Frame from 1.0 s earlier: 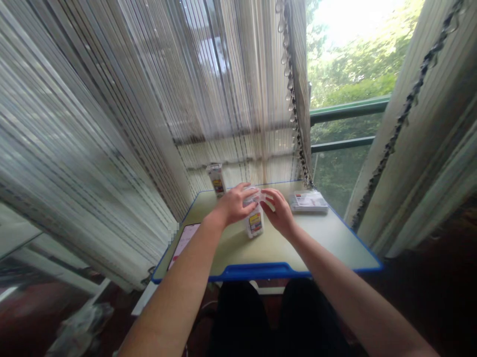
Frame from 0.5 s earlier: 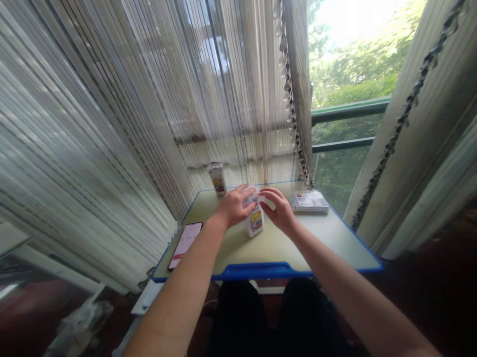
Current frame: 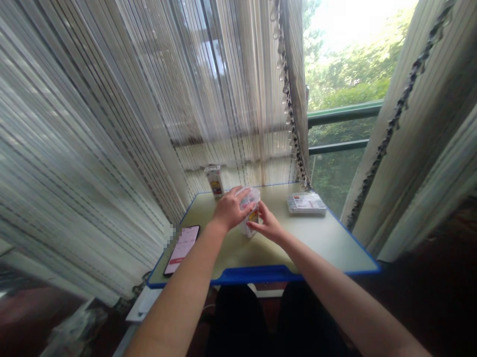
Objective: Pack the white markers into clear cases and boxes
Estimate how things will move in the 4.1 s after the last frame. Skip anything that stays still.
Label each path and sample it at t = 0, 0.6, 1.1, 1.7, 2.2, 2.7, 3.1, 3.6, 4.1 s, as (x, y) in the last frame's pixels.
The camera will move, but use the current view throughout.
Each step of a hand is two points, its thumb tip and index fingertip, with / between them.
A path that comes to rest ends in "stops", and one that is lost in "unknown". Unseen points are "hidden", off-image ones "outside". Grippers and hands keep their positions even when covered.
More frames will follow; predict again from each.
clear case of white markers: (251, 213) (246, 218) (246, 219) (246, 220) (246, 221) (245, 221) (245, 221) (246, 217) (246, 215)
left hand: (252, 204)/(249, 189) (244, 199)/(249, 196) (242, 197)/(248, 196) (241, 199)/(249, 197) (241, 198)/(249, 195) (241, 198)/(249, 196) (245, 212)/(249, 195) stops
right hand: (248, 221)/(252, 199) (249, 218)/(246, 193) (249, 211)/(242, 201) (245, 207)/(243, 201) (248, 211)/(243, 202) (248, 211)/(245, 209) (249, 212)/(244, 209) (249, 212)/(250, 194) (251, 210)/(248, 192)

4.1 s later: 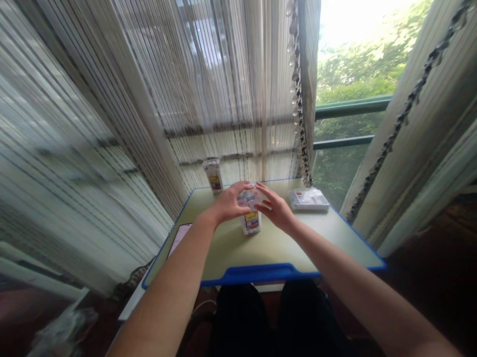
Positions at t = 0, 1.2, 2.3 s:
clear case of white markers: (250, 211) (250, 208) (244, 191)
left hand: (249, 209)/(254, 189) (244, 206)/(239, 187) (242, 206)/(244, 195)
right hand: (256, 207)/(253, 188) (257, 209)/(260, 186) (248, 198)/(247, 186)

